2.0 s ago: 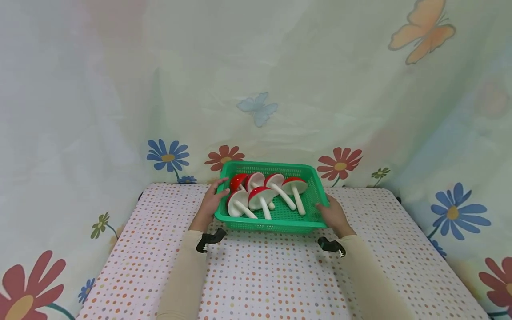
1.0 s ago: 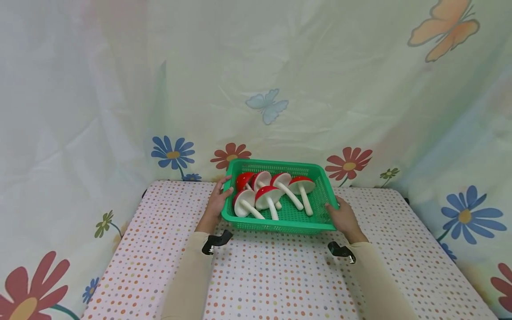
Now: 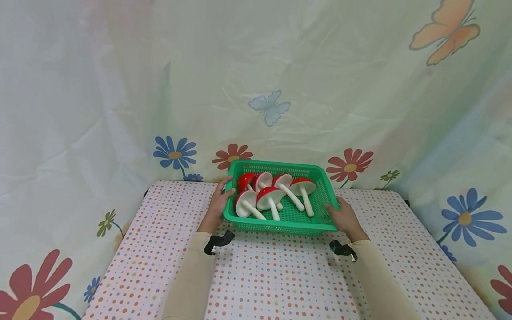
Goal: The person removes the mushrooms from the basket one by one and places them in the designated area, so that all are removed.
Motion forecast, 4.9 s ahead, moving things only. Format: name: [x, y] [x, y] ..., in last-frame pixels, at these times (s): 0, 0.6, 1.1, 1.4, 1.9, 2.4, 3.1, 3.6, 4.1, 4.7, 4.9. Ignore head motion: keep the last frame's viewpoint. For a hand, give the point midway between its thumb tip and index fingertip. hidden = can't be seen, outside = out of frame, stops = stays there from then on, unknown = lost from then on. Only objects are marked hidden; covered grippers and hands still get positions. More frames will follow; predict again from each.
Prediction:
red and white toy mushroom: [270, 199] [270, 199] [270, 199] [270, 199] [270, 199] [272, 198] [289, 185] [305, 187] [341, 187] [358, 203] [356, 207]
right hand: [343, 199] [295, 184] [286, 191] [287, 191] [286, 190] [286, 186] [304, 173] [321, 173] [359, 175] [379, 192] [376, 196]

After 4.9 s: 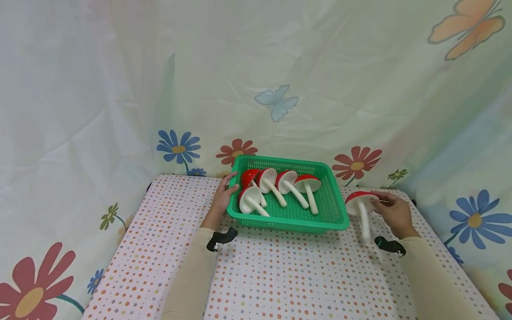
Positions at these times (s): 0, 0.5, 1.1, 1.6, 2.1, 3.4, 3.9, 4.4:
right hand: [384, 196] [376, 195] [370, 199] [371, 200] [373, 200] [367, 173] [347, 167] [335, 170]

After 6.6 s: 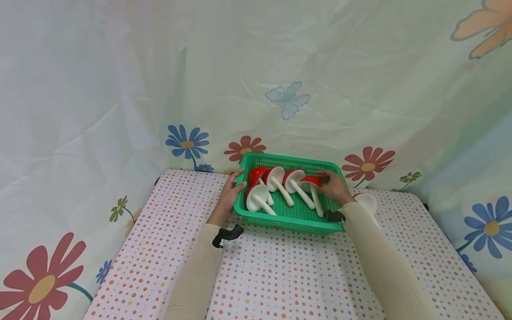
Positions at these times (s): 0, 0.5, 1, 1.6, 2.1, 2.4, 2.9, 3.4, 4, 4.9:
red and white toy mushroom: [312, 188] [312, 187] [311, 188] [312, 185] [314, 183] [315, 182] [314, 181] [318, 179] [334, 175] [362, 176]
right hand: [327, 180] [326, 180] [327, 180] [331, 176] [333, 172] [334, 171] [335, 170] [338, 168] [355, 162] [386, 165]

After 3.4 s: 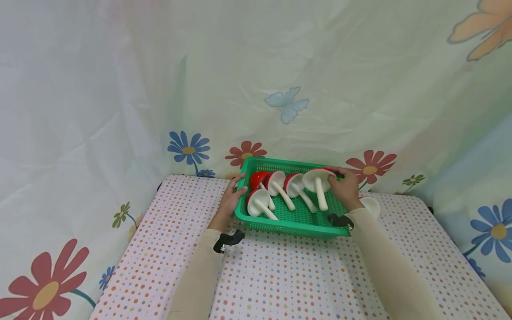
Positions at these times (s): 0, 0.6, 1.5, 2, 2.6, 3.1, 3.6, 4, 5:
red and white toy mushroom: [318, 182] [334, 179] [362, 180] [376, 182] [399, 194] [402, 205] [399, 212] [399, 213] [394, 219]
right hand: [339, 171] [356, 165] [387, 167] [402, 170] [426, 187] [428, 198] [422, 203] [421, 205] [422, 215]

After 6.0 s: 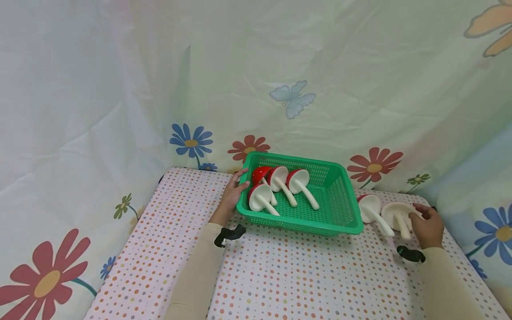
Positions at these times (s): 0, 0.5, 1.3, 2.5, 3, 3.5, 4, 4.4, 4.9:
right hand: [425, 208] [423, 194] [393, 169] [332, 161] [302, 167] [286, 174] [280, 181] [278, 185] [275, 188]

